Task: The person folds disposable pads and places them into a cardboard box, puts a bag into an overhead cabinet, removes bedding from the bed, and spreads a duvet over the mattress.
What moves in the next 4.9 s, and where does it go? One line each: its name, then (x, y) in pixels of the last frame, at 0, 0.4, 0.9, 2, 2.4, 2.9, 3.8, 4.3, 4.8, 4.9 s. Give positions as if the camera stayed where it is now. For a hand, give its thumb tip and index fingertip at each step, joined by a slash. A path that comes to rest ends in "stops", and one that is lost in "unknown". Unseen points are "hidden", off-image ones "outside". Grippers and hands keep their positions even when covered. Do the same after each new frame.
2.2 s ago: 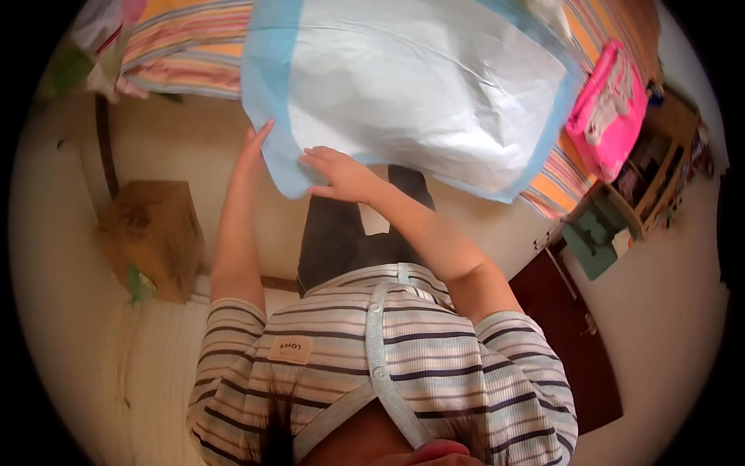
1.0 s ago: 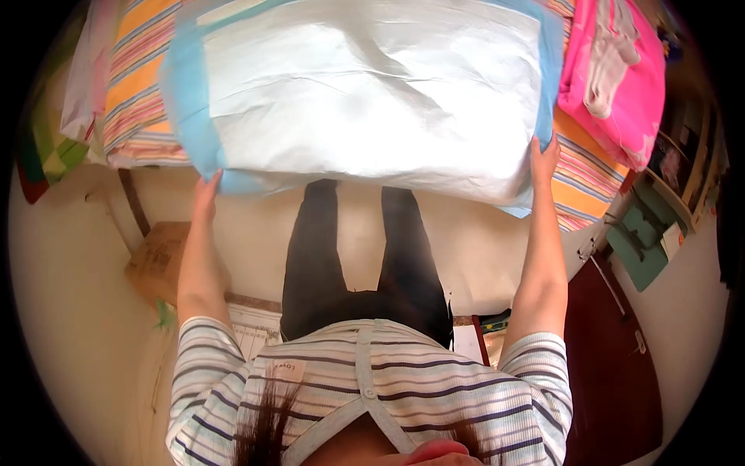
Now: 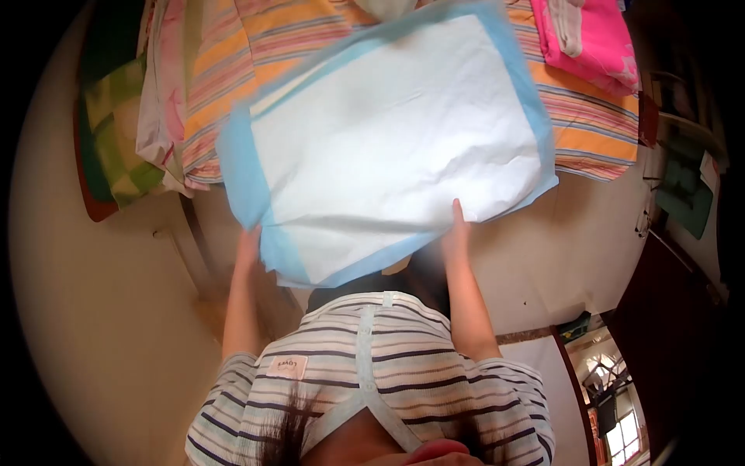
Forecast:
blue and white disposable pad: (390, 146) (417, 146) (493, 113) (471, 122) (476, 102) (539, 59) (425, 115) (367, 98) (373, 119) (367, 116)
left hand: (258, 221)/(260, 213) (278, 165)/(278, 147) (590, 94)/(577, 82) (409, 124)/(404, 121) (438, 114)/(435, 107) (608, 112)/(595, 77) (393, 175)/(388, 167) (394, 195)/(394, 179) (363, 185)/(370, 178) (366, 177)/(363, 172)
right hand: (452, 199)/(458, 194) (480, 198)/(495, 200) (491, 217)/(489, 207) (493, 221)/(494, 218) (473, 205)/(449, 217) (522, 165)/(486, 125) (513, 184)/(519, 172) (346, 201)/(330, 164) (418, 138)/(423, 123) (405, 151)/(408, 139)

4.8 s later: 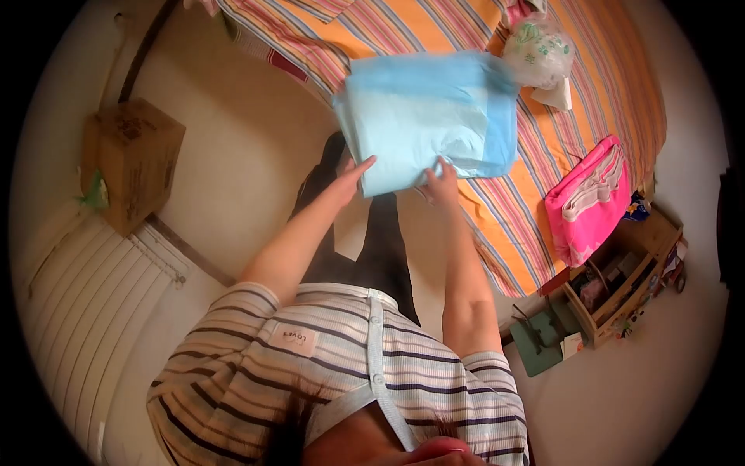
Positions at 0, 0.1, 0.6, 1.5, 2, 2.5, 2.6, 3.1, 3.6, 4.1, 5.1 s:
blue and white disposable pad: (425, 119) (424, 114) (185, 230) (129, 303) (123, 304) (117, 290) (116, 287) (112, 285) (92, 290) (43, 246) (43, 197)
small green plastic bag: (94, 193) (94, 193) (94, 193) (94, 193) (94, 193) (96, 207) (97, 215) (101, 207) (101, 207) (101, 205) (100, 201)
brown cardboard box: (132, 161) (132, 161) (132, 161) (132, 161) (132, 161) (132, 161) (132, 161) (125, 161) (103, 177) (84, 152) (80, 189)
left hand: (371, 159)/(372, 154) (377, 154)/(371, 143) (208, 235)/(206, 214) (148, 314)/(148, 310) (140, 319)/(145, 319) (126, 315)/(133, 316) (125, 313)/(132, 314) (114, 311)/(122, 311) (85, 321)/(90, 321) (46, 267)/(50, 264) (84, 211)/(82, 212)
right hand: (436, 165)/(447, 157) (423, 166)/(430, 158) (394, 204)/(397, 185) (167, 177)/(172, 168) (97, 182)/(92, 173) (93, 211)/(93, 209) (93, 213)/(93, 213) (104, 188)/(104, 189) (78, 193)/(80, 188) (66, 185)/(75, 173) (59, 152)/(69, 141)

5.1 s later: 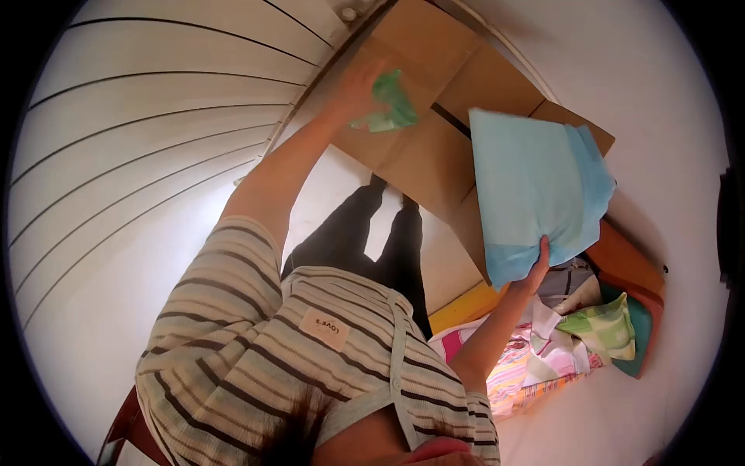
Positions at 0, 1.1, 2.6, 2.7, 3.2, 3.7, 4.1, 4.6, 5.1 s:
blue and white disposable pad: (538, 190) (550, 212) (422, 154) (411, 152) (426, 136) stops
small green plastic bag: (388, 103) (451, 152) (413, 169) (413, 168) (411, 161) (420, 49) (452, 110) (450, 100) (450, 100)
brown cardboard box: (442, 116) (460, 140) (415, 123) (414, 125) (413, 125) (426, 116) (430, 119) (430, 121) (424, 113)
left hand: (390, 100)/(384, 66) (447, 141)/(455, 126) (418, 196)/(433, 185) (418, 197)/(434, 186) (423, 203)/(435, 187) (389, 73)/(405, 75) (430, 122)/(435, 118) (400, 151)/(413, 145) (390, 107)/(396, 92)
right hand: (545, 236)/(536, 226) (562, 263)/(550, 258) (443, 178)/(444, 178) (439, 172)/(439, 172) (456, 159)/(460, 148) (426, 195)/(426, 174) (429, 187)/(428, 175) (431, 190)/(426, 178) (430, 184)/(431, 170)

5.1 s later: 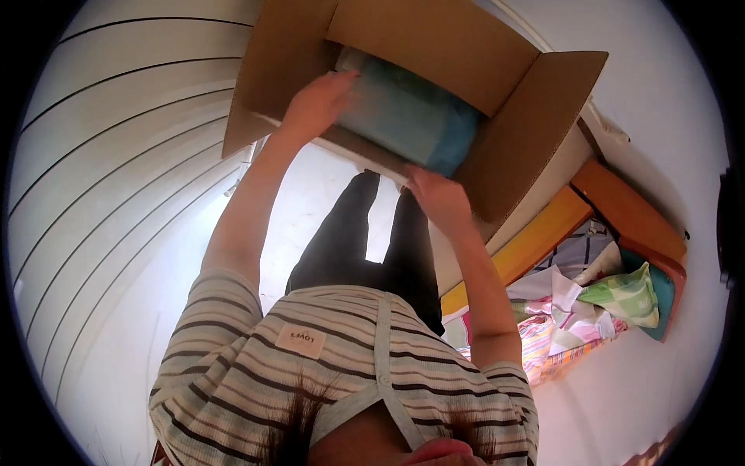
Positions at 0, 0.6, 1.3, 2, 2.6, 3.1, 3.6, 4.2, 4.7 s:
brown cardboard box: (402, 93) (391, 94) (474, 327) stops
left hand: (352, 102)/(357, 80) (296, 111)/(295, 82) (323, 203)/(329, 185) (357, 110)/(362, 107) (420, 311)/(426, 301) (472, 333)/(473, 328) (470, 389)/(473, 384) (462, 402)/(468, 397) (472, 405)/(472, 410)
right hand: (418, 182)/(416, 165) (483, 181)/(497, 161) (442, 267)/(447, 262) (344, 326)/(339, 318) (360, 354)/(360, 350) (358, 372)/(357, 369) (433, 395)/(431, 394) (473, 401)/(476, 401) (463, 384)/(460, 378)

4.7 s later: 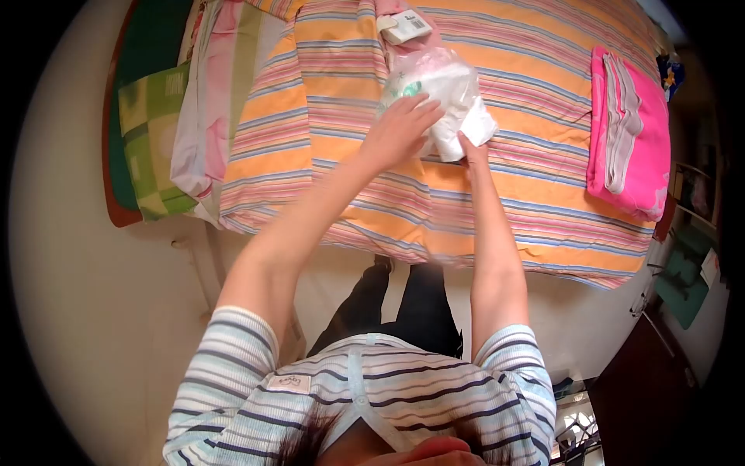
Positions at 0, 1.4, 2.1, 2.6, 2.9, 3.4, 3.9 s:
clear plastic bag with white items: (438, 103) (380, 198) (362, 216) (356, 222) (351, 225) (325, 252) (323, 288)
left hand: (421, 133)/(441, 108) (330, 204)/(330, 174) (332, 260)/(342, 238) (298, 247)/(309, 231) (275, 252)/(291, 234) (277, 286)/(284, 259) (275, 328)/(272, 302)
right hand: (459, 131)/(471, 129) (391, 227)/(390, 219) (375, 213)/(376, 188) (363, 224)/(354, 202) (378, 218)/(377, 191) (328, 265)/(324, 256) (320, 286)/(321, 275)

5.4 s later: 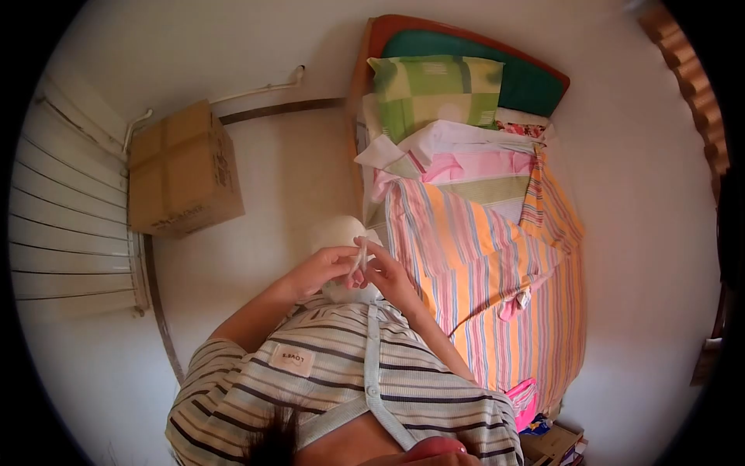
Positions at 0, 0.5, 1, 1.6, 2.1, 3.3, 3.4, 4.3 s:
clear plastic bag with white items: (347, 250) (345, 166) (390, 74) (454, 75) (460, 14) (396, 35) (408, 12) hidden
green padded headboard cabinet door: (477, 58) (477, 58) (477, 58) (461, 73) (447, 94) (457, 70) (457, 65) (440, 41)
left hand: (355, 262)/(369, 256) (311, 167)/(312, 167) (418, 91)/(419, 90) (400, 21)/(396, 15) (410, 42)/(411, 36) (410, 44)/(412, 42) (412, 43)/(413, 38) (400, 24)/(399, 18)
right hand: (368, 270)/(364, 237) (370, 154)/(370, 151) (403, 108)/(404, 103) (474, 96)/(474, 100) (481, 20)/(486, 27) (401, 39)/(404, 40) (422, 21)/(425, 19) (406, 145)/(415, 149)

